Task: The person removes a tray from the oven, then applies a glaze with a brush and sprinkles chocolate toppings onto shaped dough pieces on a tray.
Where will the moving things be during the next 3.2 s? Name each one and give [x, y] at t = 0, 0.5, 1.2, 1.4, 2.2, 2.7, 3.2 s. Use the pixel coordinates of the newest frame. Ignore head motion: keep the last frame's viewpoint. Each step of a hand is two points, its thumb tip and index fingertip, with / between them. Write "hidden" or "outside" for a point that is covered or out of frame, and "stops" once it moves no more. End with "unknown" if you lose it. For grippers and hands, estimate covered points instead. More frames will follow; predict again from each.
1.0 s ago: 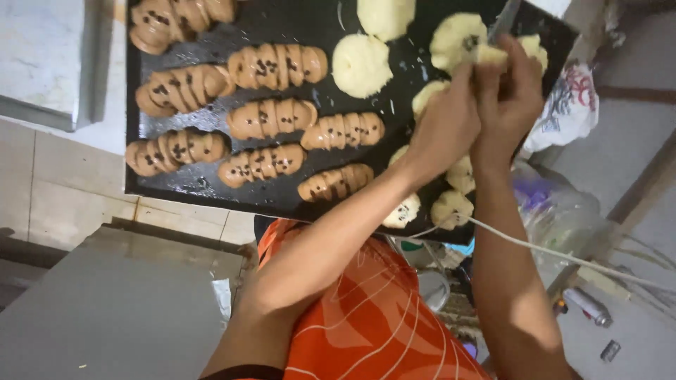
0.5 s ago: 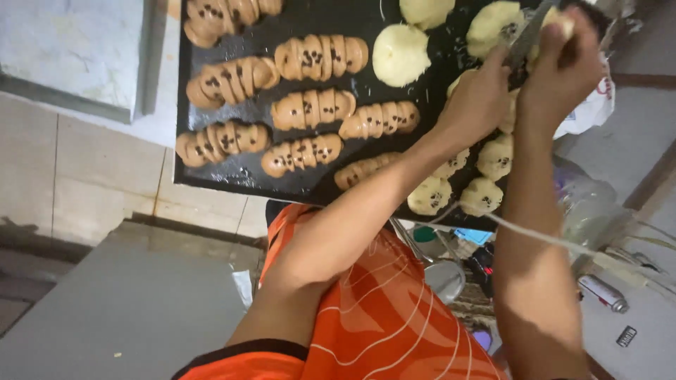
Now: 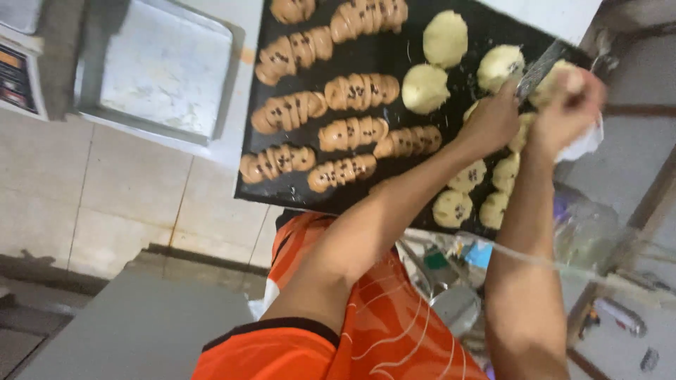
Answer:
black baking tray with dough pieces: [401, 103] [401, 103] [401, 103] [401, 103] [398, 119] [401, 127] [417, 120]
metal hand grater: [539, 70] [463, 162] [329, 269] [276, 266] outside outside outside
small block of cheese: [573, 81] [459, 174] [312, 294] [264, 295] outside outside outside
left hand: [511, 112]/[522, 80] [453, 197]/[445, 187] [310, 286]/[309, 292] [252, 288]/[256, 289] outside outside [239, 141]/[252, 134]
right hand: [566, 78]/[568, 80] [484, 208]/[493, 202] [338, 292]/[344, 268] [427, 243]/[440, 234] [232, 209]/[237, 194] [377, 237]/[362, 233] [379, 214]/[388, 200]

